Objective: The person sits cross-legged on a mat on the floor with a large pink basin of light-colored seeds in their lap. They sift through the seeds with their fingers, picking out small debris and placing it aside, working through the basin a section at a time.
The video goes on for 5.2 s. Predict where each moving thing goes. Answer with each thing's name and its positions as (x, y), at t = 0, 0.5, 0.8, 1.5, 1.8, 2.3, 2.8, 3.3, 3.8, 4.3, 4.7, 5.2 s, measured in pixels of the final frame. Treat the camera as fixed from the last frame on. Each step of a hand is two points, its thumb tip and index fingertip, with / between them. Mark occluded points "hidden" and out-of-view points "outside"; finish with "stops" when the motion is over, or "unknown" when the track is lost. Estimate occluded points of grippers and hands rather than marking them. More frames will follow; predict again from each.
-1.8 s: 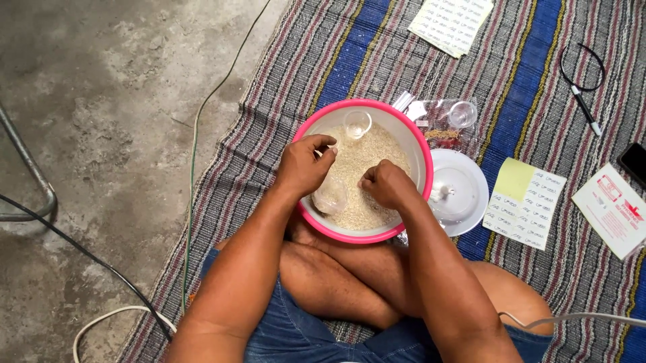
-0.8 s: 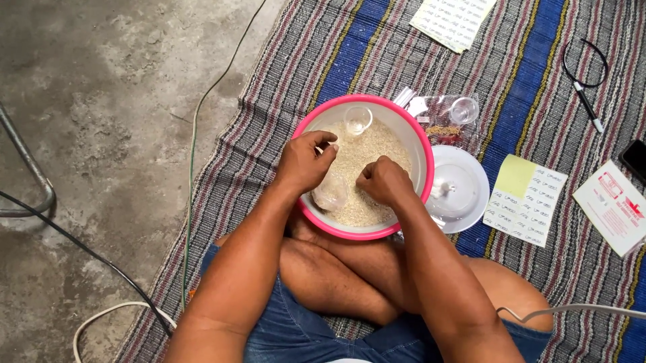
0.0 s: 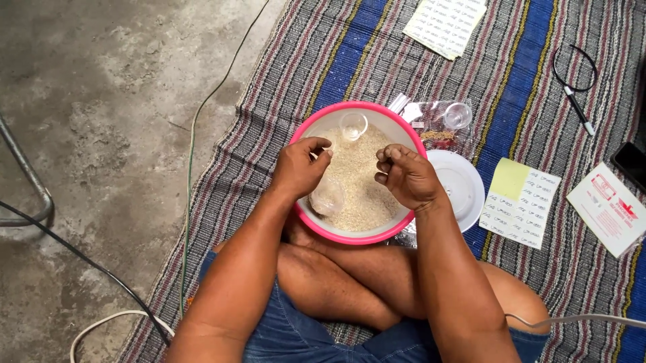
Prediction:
small bit of seed debris: (388, 151) (382, 152) (441, 134) hidden hidden hidden hidden hidden hidden hidden hidden hidden
right hand: (395, 150)/(389, 151) (379, 156)/(379, 155) (449, 132)/(448, 131) (354, 207)/(350, 209) (385, 175)/(373, 155) (371, 199)/(367, 196) (356, 197)/(343, 190) (360, 217)/(357, 217) (374, 171)/(371, 162) (358, 176)/(357, 169) (358, 177)/(356, 171) (370, 178)/(363, 173)

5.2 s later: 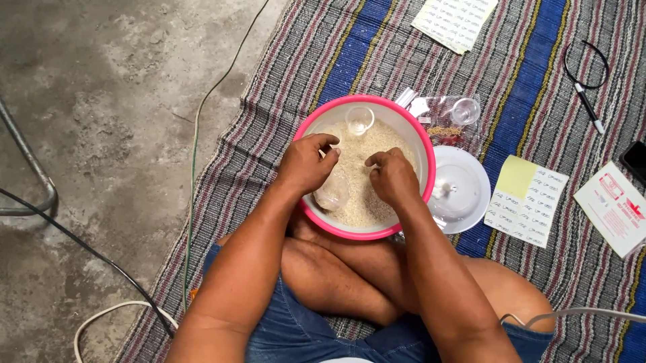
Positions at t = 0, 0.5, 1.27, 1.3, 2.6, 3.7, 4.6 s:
right hand: (377, 173)/(370, 168) (369, 176)/(365, 173) (372, 179)/(368, 171) (373, 178)/(369, 170) (366, 179)/(366, 174) (377, 156)/(377, 155) (384, 156)/(383, 155)

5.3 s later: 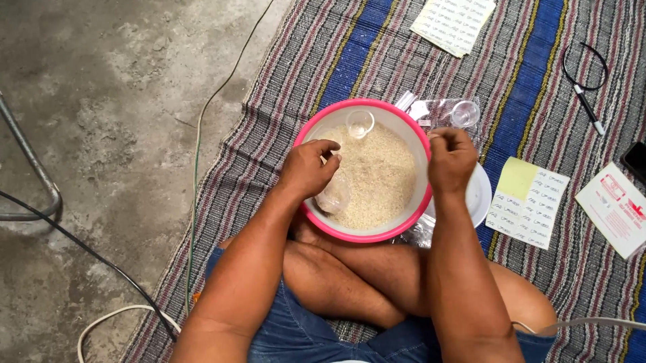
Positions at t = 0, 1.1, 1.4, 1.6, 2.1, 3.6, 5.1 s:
small bit of seed debris: hidden hidden hidden hidden hidden (355, 200) (433, 136)
right hand: (435, 139)/(433, 132) (364, 201)/(359, 199) (364, 202)/(358, 200) (363, 202)/(357, 201) (364, 204)/(358, 201) (362, 206)/(359, 204) (440, 135)/(445, 131)

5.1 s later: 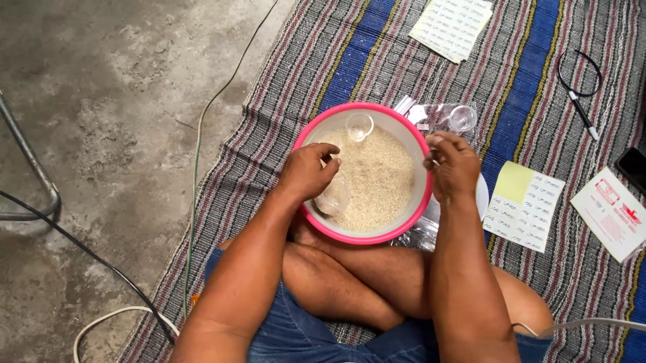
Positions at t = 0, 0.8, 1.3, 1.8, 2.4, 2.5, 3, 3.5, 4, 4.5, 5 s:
right hand: (437, 138)/(442, 133) (385, 169)/(383, 158) (363, 173)/(357, 182) (375, 160)/(366, 164) (379, 183)/(375, 171) (375, 187)/(375, 180) (365, 175)/(359, 180) (386, 153)/(381, 148) (375, 176)/(386, 172) (367, 178)/(364, 165) (382, 167)/(384, 161)

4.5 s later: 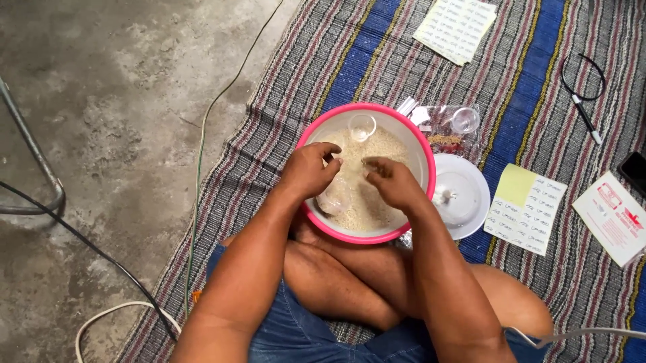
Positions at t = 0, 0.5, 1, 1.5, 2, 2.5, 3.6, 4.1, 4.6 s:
right hand: (369, 178)/(367, 165) (385, 168)/(387, 162) (382, 194)/(378, 190) (377, 176)/(371, 163) (385, 179)/(377, 171) (390, 193)/(381, 190) (381, 189)/(373, 186) (370, 189)/(357, 185) (374, 194)/(365, 188)

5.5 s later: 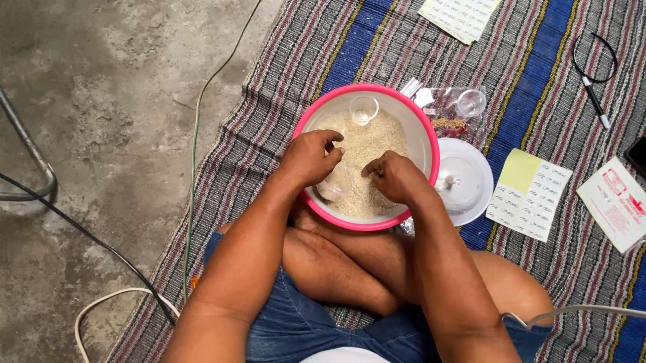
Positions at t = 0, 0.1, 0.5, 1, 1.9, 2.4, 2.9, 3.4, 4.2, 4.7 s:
left hand: (338, 155)/(338, 143) (338, 155)/(338, 143) (339, 158)/(340, 145) (338, 155)/(339, 143) (338, 153)/(340, 140) (338, 153)/(339, 138) (312, 171)/(313, 158) (350, 235)/(347, 224) (388, 263)/(373, 250) (315, 251)/(309, 245)
right hand: (378, 180)/(367, 178) (378, 181)/(368, 178) (372, 186)/(364, 179) (377, 188)/(372, 180) (368, 184)/(371, 189) (367, 188)/(363, 171) (371, 201)/(366, 177) (375, 199)/(370, 182) (385, 182)/(391, 156) (392, 175)/(399, 173)

